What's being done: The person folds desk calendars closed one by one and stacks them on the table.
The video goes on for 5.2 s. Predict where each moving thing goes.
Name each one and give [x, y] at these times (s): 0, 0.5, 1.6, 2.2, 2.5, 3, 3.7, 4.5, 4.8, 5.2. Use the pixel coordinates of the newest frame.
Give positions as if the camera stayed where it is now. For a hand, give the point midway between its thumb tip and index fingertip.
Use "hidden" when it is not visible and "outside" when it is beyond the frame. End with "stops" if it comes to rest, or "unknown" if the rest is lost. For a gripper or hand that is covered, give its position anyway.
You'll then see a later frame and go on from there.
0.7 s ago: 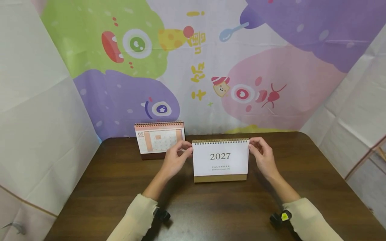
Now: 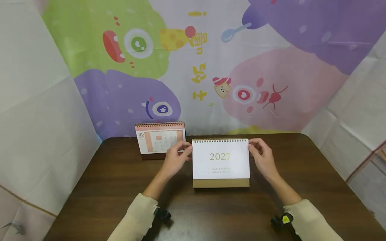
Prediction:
white 2027 desk calendar: [221, 163] [221, 168] [222, 176] [221, 177] stops
left hand: [190, 146] [192, 150] [194, 159] [194, 159] [194, 158] [199, 160] [209, 170] [210, 175] stops
right hand: [243, 143] [241, 146] [235, 158] [234, 158] [233, 158] [226, 161] [219, 171] [216, 174] stops

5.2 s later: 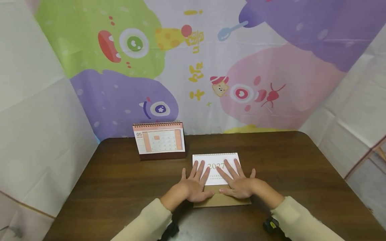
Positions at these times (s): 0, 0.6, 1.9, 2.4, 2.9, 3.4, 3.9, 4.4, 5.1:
white 2027 desk calendar: [220, 179] [219, 178] [220, 178] [220, 178] [220, 178] [220, 178] [221, 177] [220, 174] [225, 173]
left hand: [209, 176] [210, 176] [200, 168] [196, 163] [198, 162] [199, 163] [200, 168] [200, 170] [205, 169]
right hand: [213, 175] [213, 174] [222, 166] [229, 155] [234, 155] [232, 156] [231, 157] [229, 158] [232, 162]

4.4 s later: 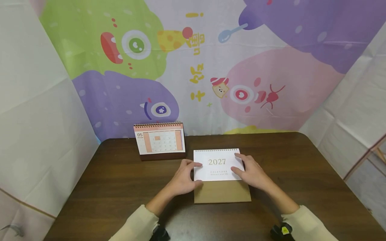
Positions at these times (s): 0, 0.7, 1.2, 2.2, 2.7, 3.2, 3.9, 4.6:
white 2027 desk calendar: [220, 174] [225, 173] [235, 171] [255, 170] [264, 169] [267, 166] stops
left hand: [200, 171] [205, 169] [214, 166] [235, 164] [242, 161] [249, 163] stops
right hand: [229, 159] [232, 163] [240, 160] [257, 158] [266, 155] [268, 152] [270, 151] [268, 154]

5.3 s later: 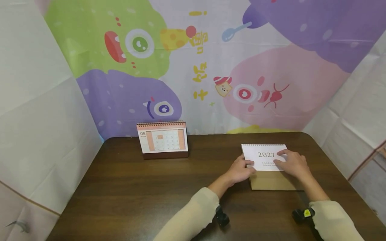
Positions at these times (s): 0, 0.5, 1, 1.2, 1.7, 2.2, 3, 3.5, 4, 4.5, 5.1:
left hand: [250, 164] [250, 160] [242, 154] [237, 154] [226, 154] [215, 153] [201, 153] [189, 153] [175, 151] [161, 151] [150, 147]
right hand: [271, 156] [270, 153] [265, 149] [261, 149] [252, 150] [243, 149] [231, 148] [225, 147] [218, 146] [210, 146] [202, 145]

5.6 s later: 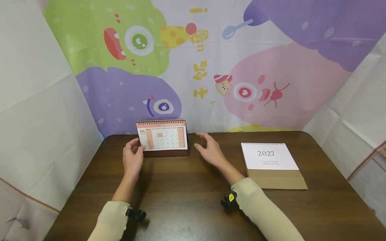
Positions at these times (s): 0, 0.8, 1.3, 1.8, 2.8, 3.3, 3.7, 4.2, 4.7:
right hand: [194, 138] [188, 132] [185, 133] [182, 135] [181, 140] [182, 143] [183, 144] [190, 136] [189, 136]

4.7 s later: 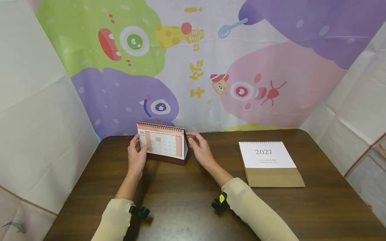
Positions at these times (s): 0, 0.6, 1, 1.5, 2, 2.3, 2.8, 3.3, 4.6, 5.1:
pink monthly desk calendar: [162, 143] [163, 144] [164, 145] [166, 147] stops
left hand: [144, 139] [145, 137] [146, 136] [148, 135] [151, 134] [153, 133] [153, 132] [161, 132] [165, 133] [165, 133]
right hand: [186, 136] [186, 139] [185, 142] [186, 144] [185, 148] [184, 149] [187, 151] [189, 156] [190, 154] [191, 151]

